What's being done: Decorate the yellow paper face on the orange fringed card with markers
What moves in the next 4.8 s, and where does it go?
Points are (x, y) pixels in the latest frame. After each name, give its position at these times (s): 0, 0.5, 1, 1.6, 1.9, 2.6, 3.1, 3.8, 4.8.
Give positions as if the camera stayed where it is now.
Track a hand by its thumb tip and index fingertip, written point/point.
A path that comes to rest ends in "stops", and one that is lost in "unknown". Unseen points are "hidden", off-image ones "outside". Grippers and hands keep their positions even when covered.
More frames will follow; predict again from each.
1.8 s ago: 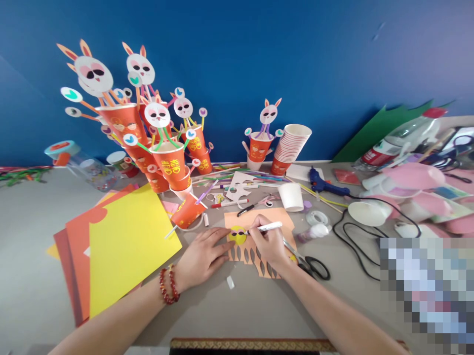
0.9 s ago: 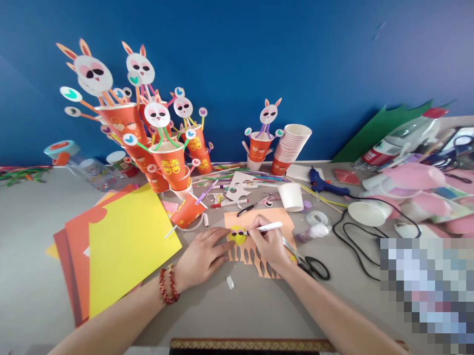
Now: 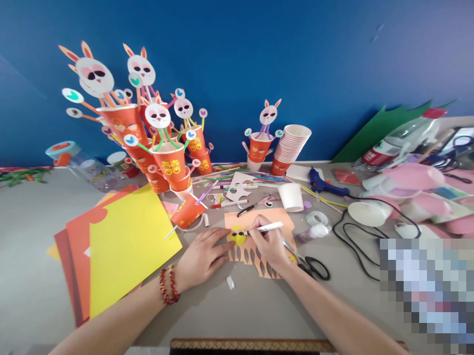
white marker pen: (264, 228) (265, 228) (263, 228) (265, 228) (267, 230) (279, 227) (281, 234) (293, 241) (276, 273)
left hand: (227, 256)/(238, 245) (227, 256)/(237, 245) (227, 256)/(238, 245) (227, 256)/(238, 245) (227, 255)/(238, 245) (223, 246)/(232, 242) (236, 238)/(239, 239) (250, 212)/(248, 206) (248, 226)/(248, 231)
right hand: (252, 228)/(257, 235) (253, 227)/(257, 234) (251, 229)/(255, 236) (252, 228)/(257, 235) (254, 227)/(256, 232) (264, 224)/(262, 224) (273, 225)/(265, 214) (281, 235)/(279, 227) (261, 272)/(257, 254)

